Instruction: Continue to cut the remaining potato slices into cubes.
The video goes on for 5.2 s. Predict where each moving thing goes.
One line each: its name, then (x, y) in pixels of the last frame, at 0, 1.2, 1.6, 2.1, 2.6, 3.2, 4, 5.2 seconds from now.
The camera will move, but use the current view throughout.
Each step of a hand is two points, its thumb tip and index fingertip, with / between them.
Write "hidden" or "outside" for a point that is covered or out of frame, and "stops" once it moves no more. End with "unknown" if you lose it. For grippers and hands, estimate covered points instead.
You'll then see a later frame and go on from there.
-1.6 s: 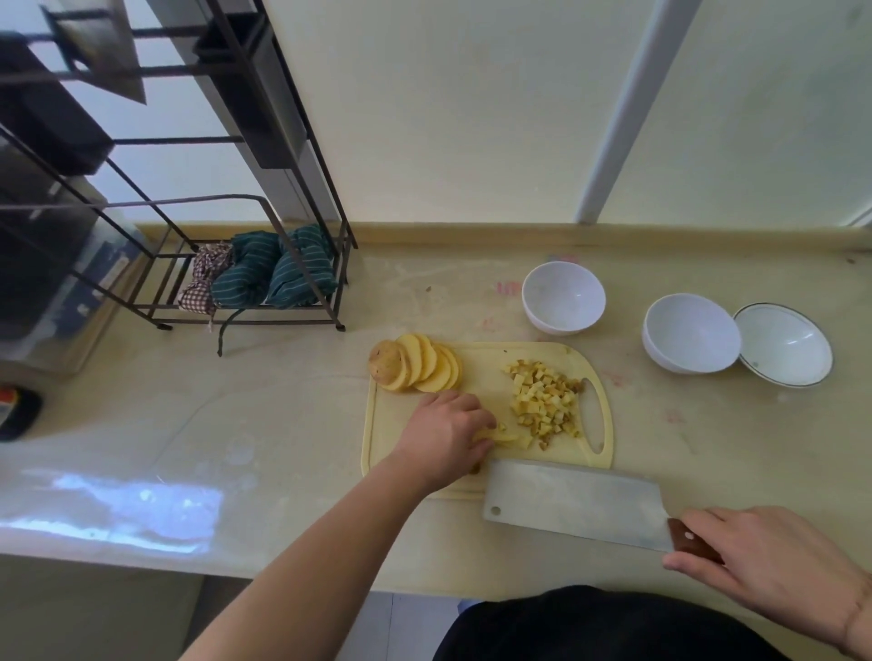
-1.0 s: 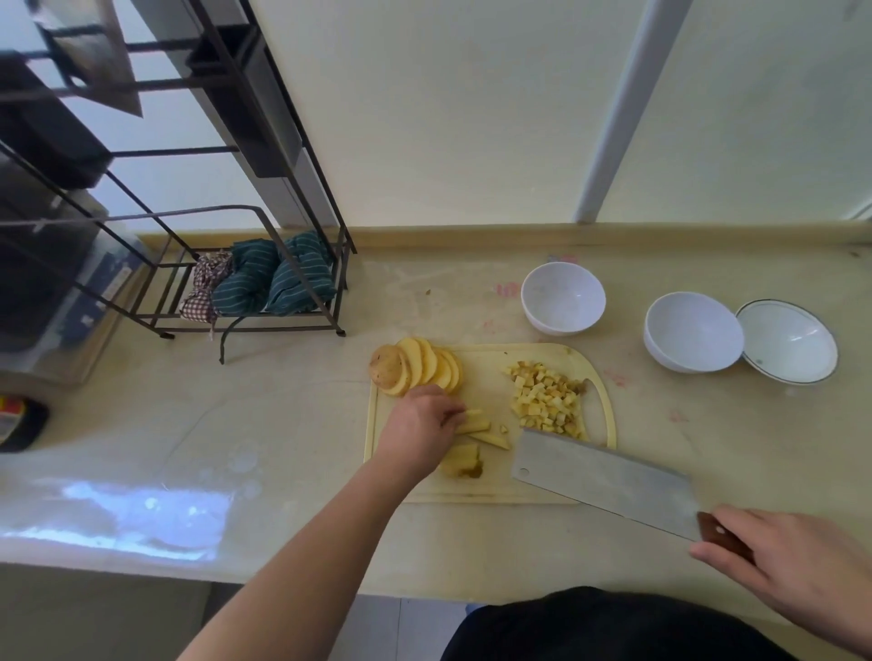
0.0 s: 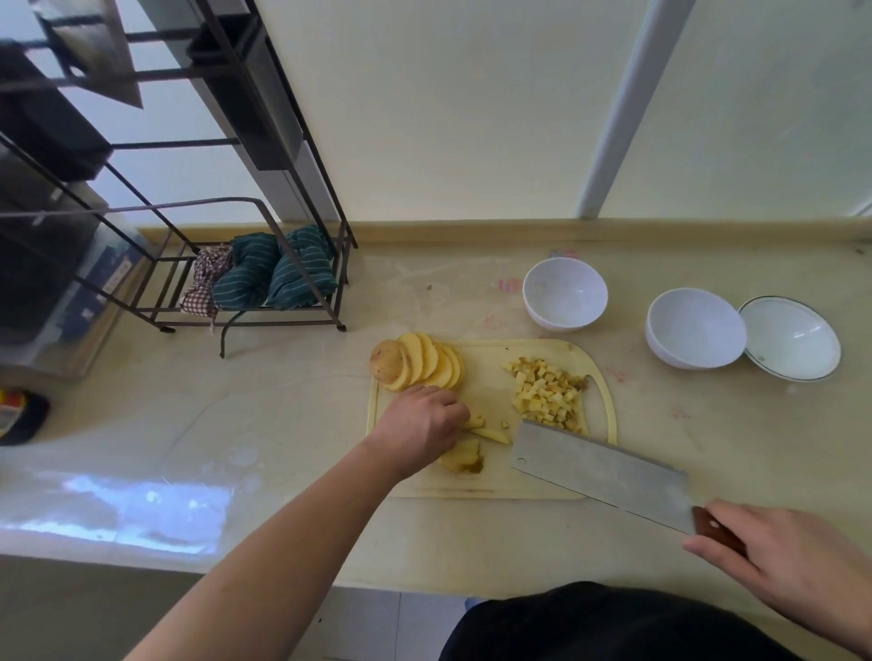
cleaver with wooden handle: (621, 482) (636, 472) (633, 471) (635, 472) (656, 466) (652, 463) (638, 456) (533, 441)
bunch of potato strips: (466, 444) (461, 441) (461, 443) (461, 451) (450, 446) (450, 446) (450, 446) (490, 446)
left hand: (455, 431)/(451, 429) (440, 417)/(453, 405) (476, 477)/(466, 403) (477, 470)/(471, 410) (529, 444)/(521, 442) (522, 389)/(519, 391) (413, 454)/(411, 440) (505, 470)/(470, 433)
right hand: (689, 528)/(737, 544) (707, 535)/(741, 547) (700, 531)/(745, 554) (705, 538)/(749, 556) (731, 540)/(765, 555) (725, 529)/(755, 545) (708, 519)/(734, 526) (578, 475)/(610, 519)

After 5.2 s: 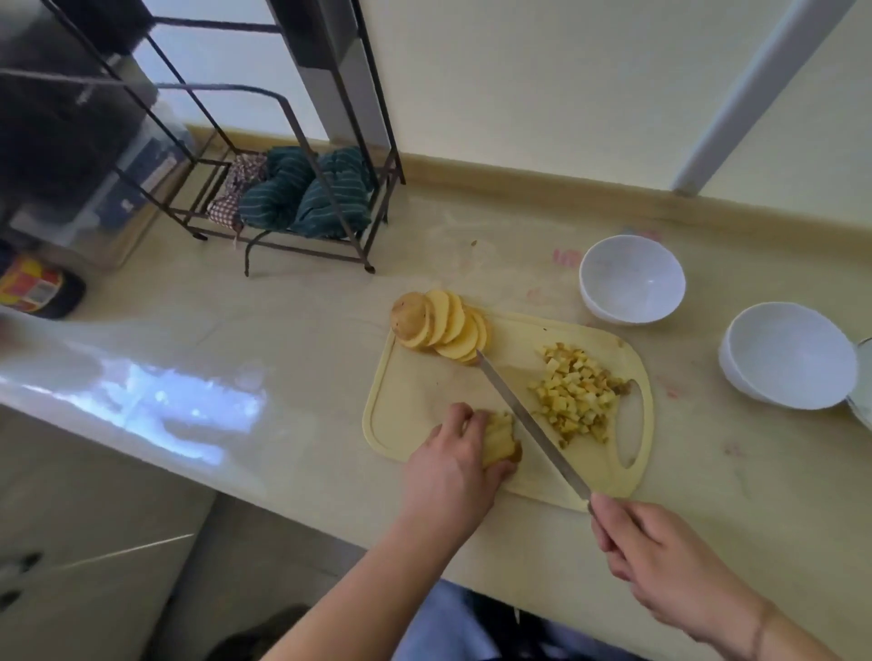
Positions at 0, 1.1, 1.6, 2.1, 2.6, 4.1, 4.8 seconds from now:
cleaver with wooden handle: (548, 443) (552, 438) (553, 440) (553, 438) (553, 438) (562, 460) (540, 441)
bunch of potato strips: (496, 438) (509, 426) (513, 428) (515, 424) (504, 429) (518, 432) (516, 428)
left hand: (509, 462)/(482, 413) (503, 448)/(487, 418) (481, 435)/(487, 405) (485, 452)/(492, 404) (460, 419)/(472, 394) (508, 444)/(506, 433) (507, 440)/(507, 432)
right hand: (590, 497)/(615, 552) (611, 492)/(633, 536) (610, 493)/(632, 538) (608, 493)/(631, 542) (609, 493)/(633, 538) (638, 518)/(649, 554) (600, 482)/(622, 518)

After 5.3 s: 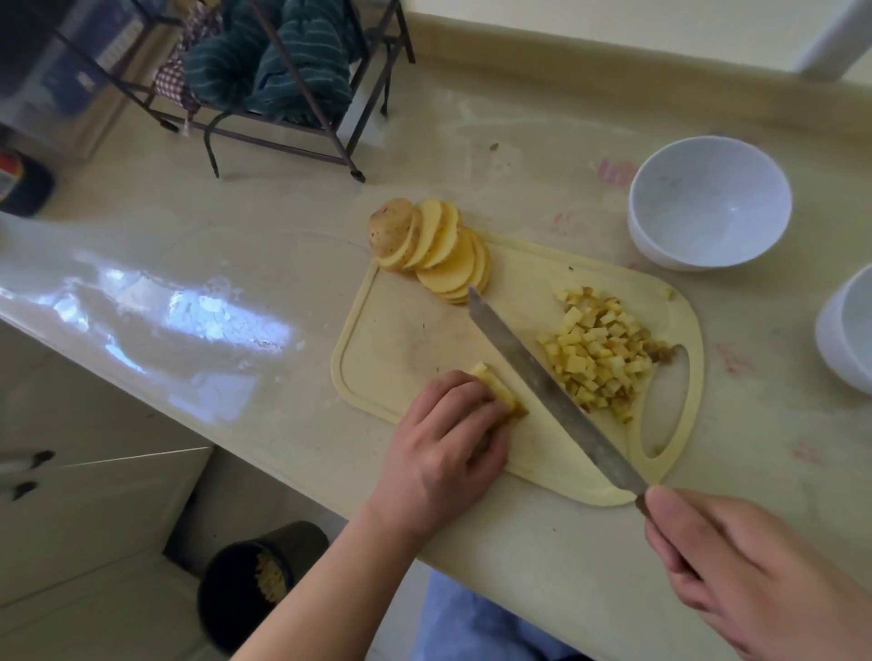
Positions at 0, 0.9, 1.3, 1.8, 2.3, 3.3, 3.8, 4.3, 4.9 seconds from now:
cleaver with wooden handle: (570, 412) (565, 453) (538, 420) (562, 428) (558, 458) (551, 412) (521, 450) (546, 476) (519, 433)
bunch of potato strips: (499, 391) (508, 409) (500, 404) (491, 396) (496, 408) (493, 419) (491, 424) (495, 429) (494, 432)
left hand: (497, 412)/(491, 399) (495, 409)/(494, 399) (494, 409)/(496, 396) (494, 413)/(486, 410) (492, 412)/(488, 407) (492, 413)/(489, 412) (484, 420)/(480, 415) stops
right hand: (647, 505)/(678, 562) (654, 544)/(674, 576) (606, 492)/(642, 549) (643, 529)/(680, 574) (648, 575)/(673, 603) (616, 475)/(672, 541) (600, 530)/(655, 589) (639, 572)/(698, 619) (594, 497)/(643, 560)

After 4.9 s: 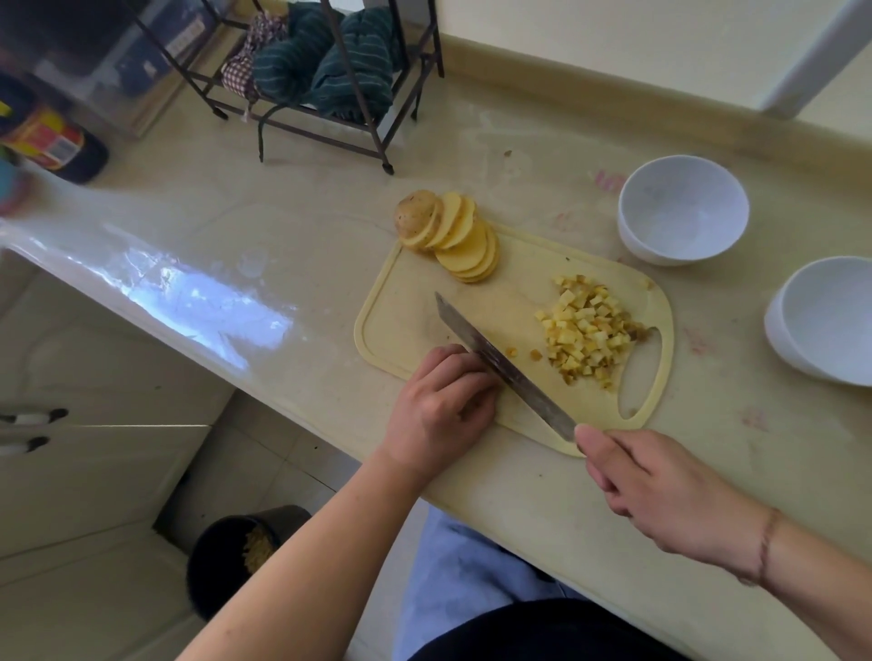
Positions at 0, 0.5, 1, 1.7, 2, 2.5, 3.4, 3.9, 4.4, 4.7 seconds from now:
cleaver with wooden handle: (518, 380) (563, 369) (600, 404) (604, 409) (608, 399) (605, 399) (548, 388) (520, 391) (519, 394) (527, 404)
bunch of potato strips: (495, 384) (495, 385) hidden hidden hidden hidden (471, 372) (488, 381) stops
left hand: (487, 380)/(484, 375) (482, 377)/(482, 373) (568, 362)/(530, 368) (582, 327)/(551, 332) (561, 334)/(534, 339) (543, 349)/(543, 336) (437, 345)/(434, 331) (483, 380)/(472, 373) stops
right hand: (576, 428)/(611, 483) (623, 415)/(661, 483) (637, 456)/(676, 480) (678, 510)/(655, 464) (646, 464)/(705, 484) (644, 455)/(699, 483) (620, 452)/(652, 486) (575, 440)/(615, 496) (576, 445)/(622, 506) (591, 462)/(629, 519)

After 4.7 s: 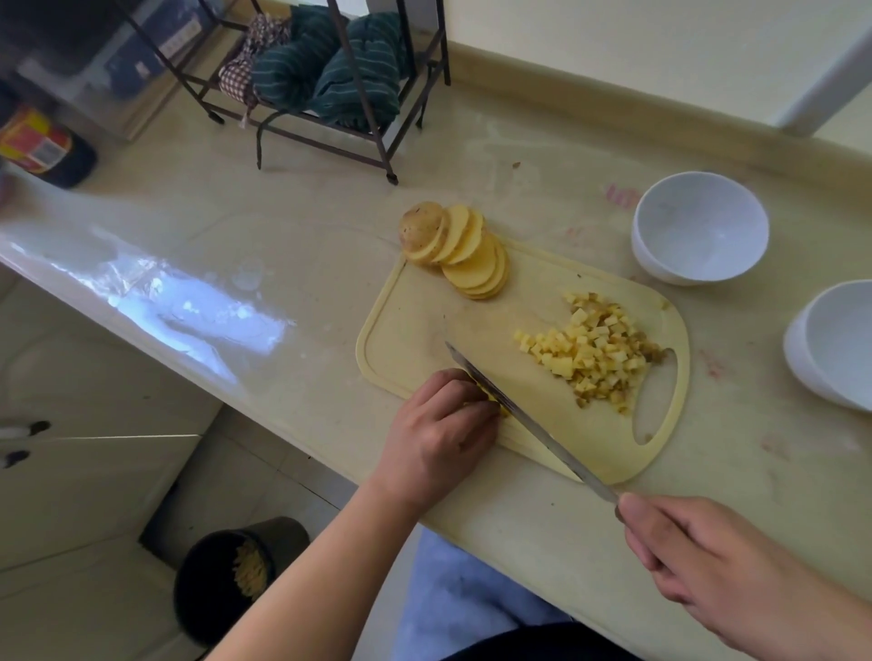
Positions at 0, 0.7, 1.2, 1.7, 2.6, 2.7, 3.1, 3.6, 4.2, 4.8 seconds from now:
cleaver with wooden handle: (545, 436) (518, 403) (528, 417) (536, 443) (524, 409) (512, 420) (514, 434) (491, 415) (524, 394) (564, 377)
bunch of potato strips: (496, 405) (487, 399) (480, 395) (484, 405) (471, 398) (468, 401) (473, 406) hidden hidden hidden
left hand: (488, 404)/(485, 399) (490, 402)/(485, 397) (479, 412)/(472, 408) (477, 408)/(475, 404) (468, 411)/(465, 410) (461, 413)/(458, 412) (467, 411)/(467, 403) (467, 408)/(468, 403) (472, 404)/(468, 401) (521, 386)/(524, 384)
right hand: (622, 508)/(656, 563) (578, 457)/(617, 515) (597, 480)/(643, 540) (599, 507)/(653, 569) (588, 469)/(632, 527) (584, 486)/(628, 542) (588, 502)/(622, 557) (549, 475)/(596, 527) (582, 447)/(622, 505) (620, 433)/(645, 498)

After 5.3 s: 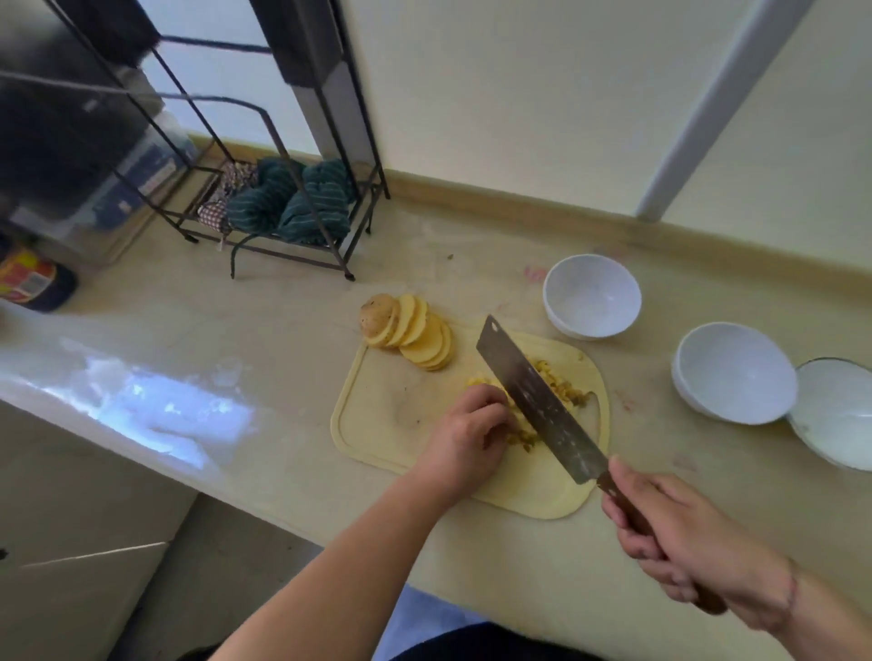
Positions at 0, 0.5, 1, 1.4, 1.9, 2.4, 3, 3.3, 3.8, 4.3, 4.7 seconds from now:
cleaver with wooden handle: (550, 416) (509, 438) (511, 428) (529, 450) (544, 458) (541, 454) (524, 459) (539, 450) (522, 437) (522, 435) (538, 428)
stack of round potato slices: (407, 328) (407, 328) (407, 328) (407, 328) (407, 328) (407, 328) (407, 328) (420, 338) (431, 349) (435, 344) (434, 343)
left hand: (495, 426)/(507, 425) (445, 452)/(439, 441) (459, 420)/(480, 409) (432, 384)/(443, 377) (481, 388)/(491, 383) (517, 412)/(517, 406) (483, 350)/(497, 346) (428, 363)/(448, 306) (426, 381)/(457, 327) (439, 366)/(458, 339) (440, 363)/(453, 350)
right hand: (601, 459)/(622, 524) (549, 515)/(592, 556) (551, 514)/(597, 533) (605, 564)/(610, 521) (611, 558)/(609, 517) (570, 523)/(593, 502) (571, 551)/(591, 522) (589, 549)/(616, 556) (552, 511)/(587, 556) (545, 510)/(580, 561) (552, 499)/(572, 562)

